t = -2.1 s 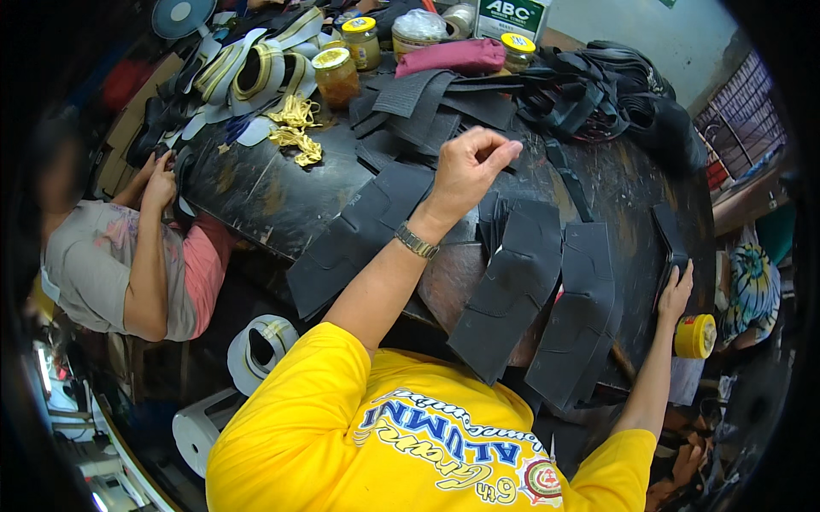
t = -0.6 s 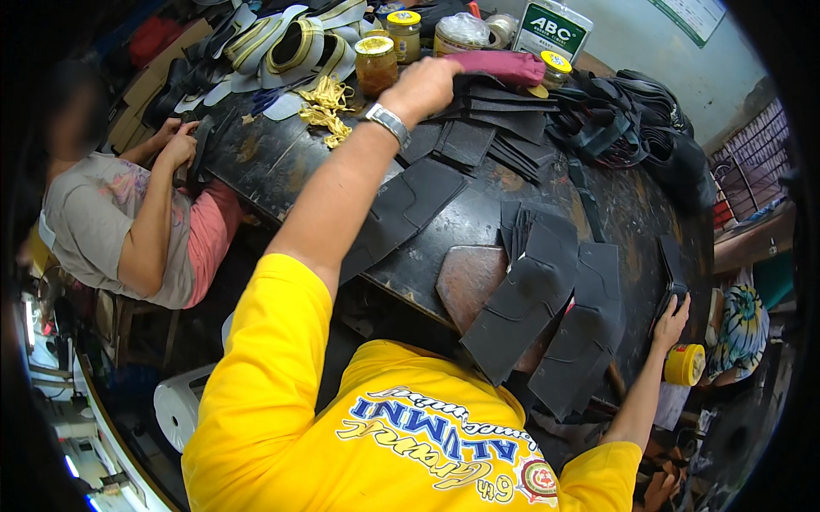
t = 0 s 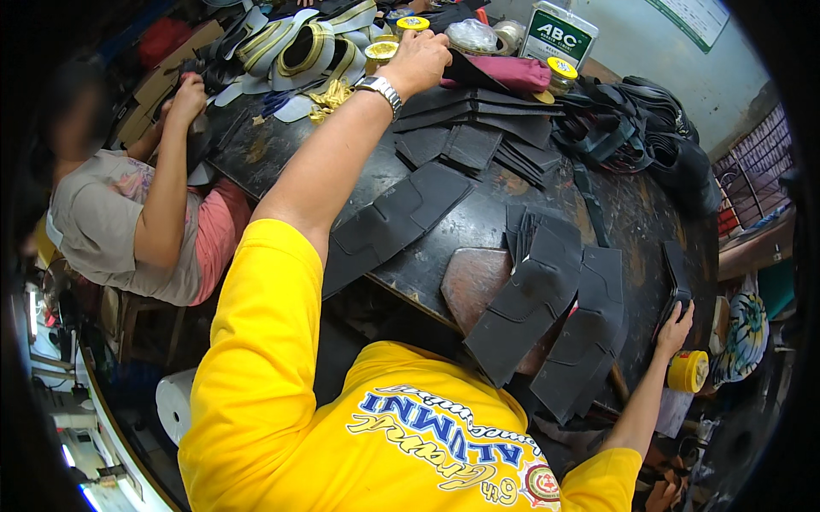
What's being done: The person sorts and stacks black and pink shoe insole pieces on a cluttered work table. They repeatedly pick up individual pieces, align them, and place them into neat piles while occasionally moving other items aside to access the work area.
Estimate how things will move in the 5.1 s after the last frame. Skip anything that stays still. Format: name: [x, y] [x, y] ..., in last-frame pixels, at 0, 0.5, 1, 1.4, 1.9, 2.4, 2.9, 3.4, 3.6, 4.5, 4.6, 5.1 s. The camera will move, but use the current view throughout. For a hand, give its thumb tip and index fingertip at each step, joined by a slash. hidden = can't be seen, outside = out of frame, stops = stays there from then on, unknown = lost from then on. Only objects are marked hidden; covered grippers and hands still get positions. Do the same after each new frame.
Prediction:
bunch of black textured strips: [469, 92] [484, 99] [490, 97] [494, 94] [494, 92] [496, 94] [501, 95] [491, 95] [494, 94] [493, 93] [491, 92] [502, 96]
left hand: [439, 68]/[443, 67] [456, 131]/[462, 89] [473, 118]/[466, 90] [477, 109]/[473, 89] [477, 102]/[471, 90] [473, 127]/[481, 92] [468, 104]/[478, 84] [468, 112]/[469, 85] [465, 111]/[469, 84] [464, 110]/[466, 85] [465, 109]/[466, 86] [471, 117]/[474, 85]

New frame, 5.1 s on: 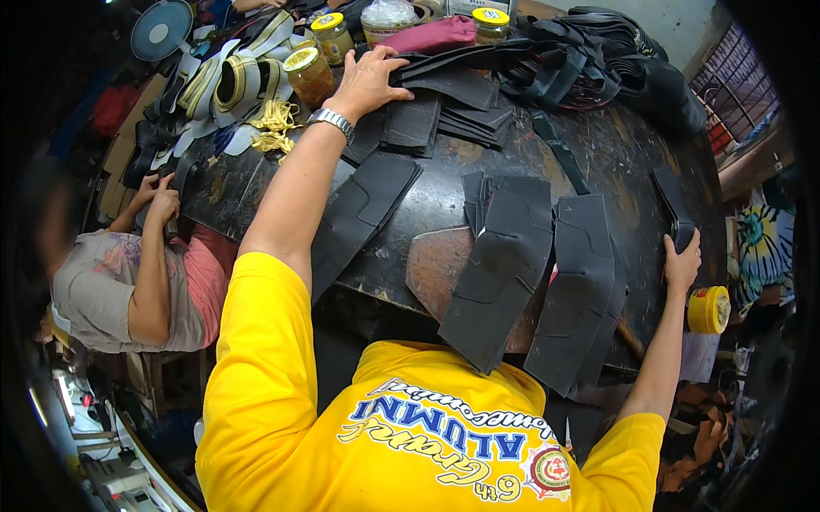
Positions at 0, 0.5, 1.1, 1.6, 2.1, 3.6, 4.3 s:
small folded stack of black leather pieces: [678, 218] [679, 218] [679, 218] [682, 207] [661, 215] stops
bunch of black textured strips: [436, 64] [436, 59] [435, 59] [430, 66] [418, 68] [393, 63] [396, 60]
left hand: [408, 95]/[404, 62] [408, 71]/[403, 55] [406, 67]/[411, 66] [410, 94]/[414, 77] [390, 100]/[397, 86] [384, 96]/[382, 78] [395, 111]/[384, 70]
right hand: [669, 237]/[698, 229] [671, 236]/[698, 230] [671, 236]/[699, 229] [671, 226]/[704, 208] [426, 124]/[426, 113] [436, 120]/[403, 115] [452, 85]/[434, 79]

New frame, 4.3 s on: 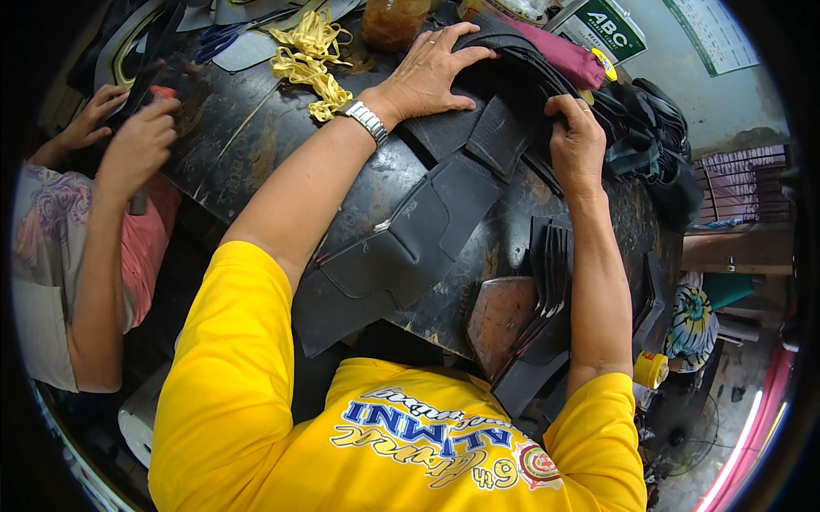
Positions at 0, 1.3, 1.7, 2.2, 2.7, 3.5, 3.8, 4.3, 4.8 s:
bunch of black textured strips: [515, 54] [518, 62] [515, 57] [511, 58] [508, 58] [520, 70] [518, 86] [513, 100] [519, 70]
left hand: [471, 102]/[496, 56] [472, 105]/[494, 63] [447, 99]/[483, 60] [421, 98]/[479, 68] [414, 112]/[475, 75] [425, 145]/[473, 75] [487, 116]/[539, 65] [497, 111]/[500, 92] [502, 76]/[475, 82]
right hand: [559, 118]/[548, 102] [516, 150]/[516, 128] [508, 168]/[515, 130] [541, 129]/[543, 114] [509, 138]/[517, 127] [565, 107]/[592, 75] [515, 128]/[516, 94] [518, 110]/[524, 78] [554, 147]/[561, 133]

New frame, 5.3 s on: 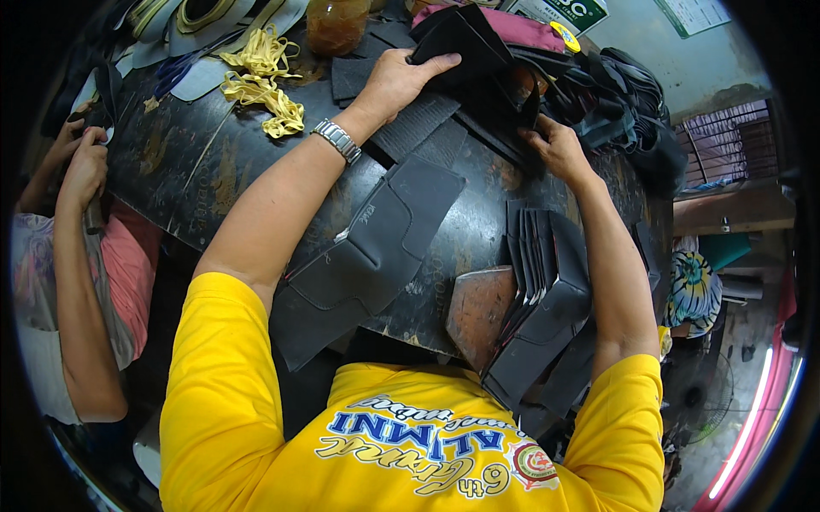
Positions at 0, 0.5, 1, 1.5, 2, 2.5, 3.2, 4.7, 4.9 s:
bunch of black textured strips: [469, 49] [470, 48] [470, 48] [470, 58] [471, 107] [472, 60] [485, 78] [479, 81] [472, 85]
left hand: [454, 61]/[435, 70] [456, 62]/[441, 69] [455, 61]/[441, 70] [457, 63]/[445, 67] [441, 119]/[462, 86] [438, 56]/[434, 64] [461, 107]/[468, 53] [460, 139]/[481, 109] [432, 122]/[449, 105]
right hand: [518, 134]/[525, 118] [519, 129]/[525, 118] [545, 124]/[540, 109] [513, 146]/[536, 124] [587, 187]/[595, 163] [588, 273]/[594, 252] [504, 171]/[514, 162] [489, 109]/[460, 70] [489, 119]/[454, 86]

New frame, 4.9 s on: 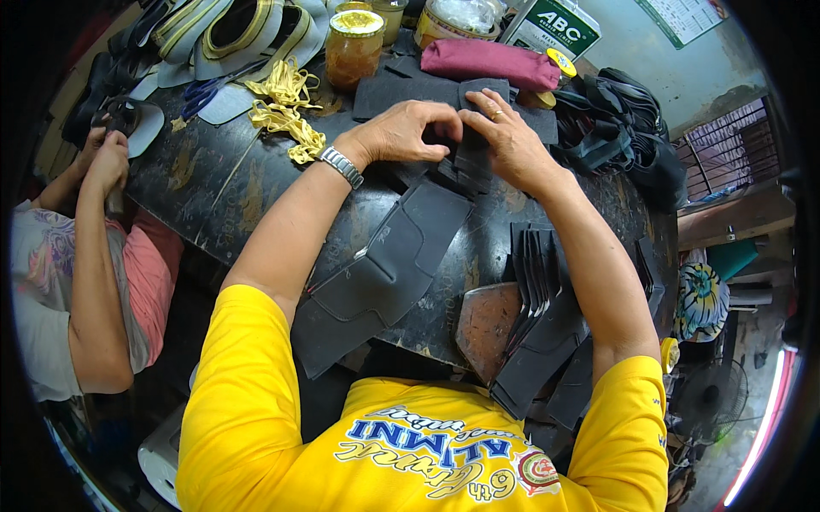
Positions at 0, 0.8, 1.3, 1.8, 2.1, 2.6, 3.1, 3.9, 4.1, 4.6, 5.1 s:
left hand: [441, 151]/[456, 134] [466, 162]/[484, 127] [467, 156]/[476, 145] [407, 53]/[408, 69] [497, 119]/[503, 122] [491, 439]/[516, 413] [527, 430]/[539, 418] [525, 438]/[531, 424] [521, 430]/[526, 417] [514, 423]/[515, 416] [516, 444]/[511, 443]
right hand: [493, 146]/[460, 116] [505, 178]/[482, 160] [520, 158]/[510, 142] [637, 353]/[628, 367] [643, 406]/[610, 411] [493, 477]/[471, 444] [525, 472]/[550, 413] [516, 461]/[546, 420] [508, 457]/[536, 423] [503, 451]/[530, 415] [537, 442]/[531, 441]

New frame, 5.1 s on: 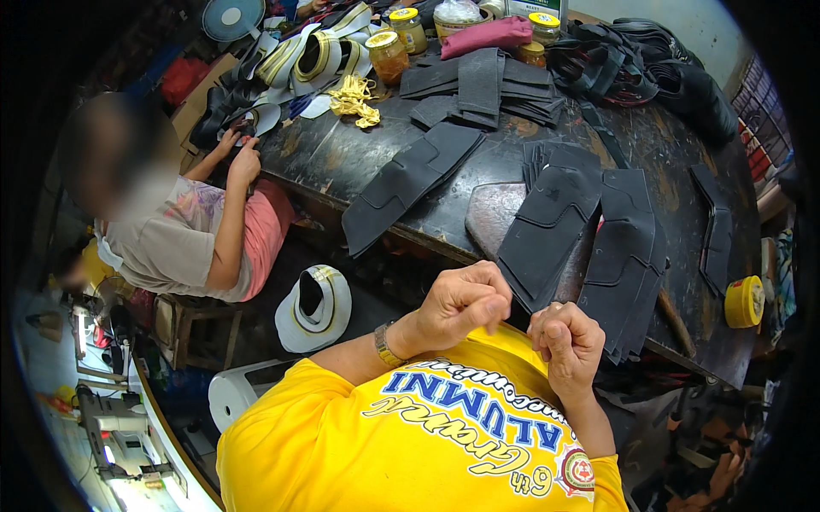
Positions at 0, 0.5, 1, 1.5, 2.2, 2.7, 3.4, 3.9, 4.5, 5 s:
left hand: [501, 309]/[507, 324] [528, 359]/[549, 345] [521, 345]/[535, 342] [413, 215]/[406, 234] [408, 192]/[394, 148] [411, 197]/[395, 146] [421, 210]/[373, 139] [422, 211]/[364, 146] [422, 214]/[371, 147] [420, 205]/[365, 141]
right hand: [538, 327]/[539, 337] [515, 344]/[560, 248] [531, 328]/[543, 267] [597, 312]/[593, 300] [617, 297]/[639, 268] stops

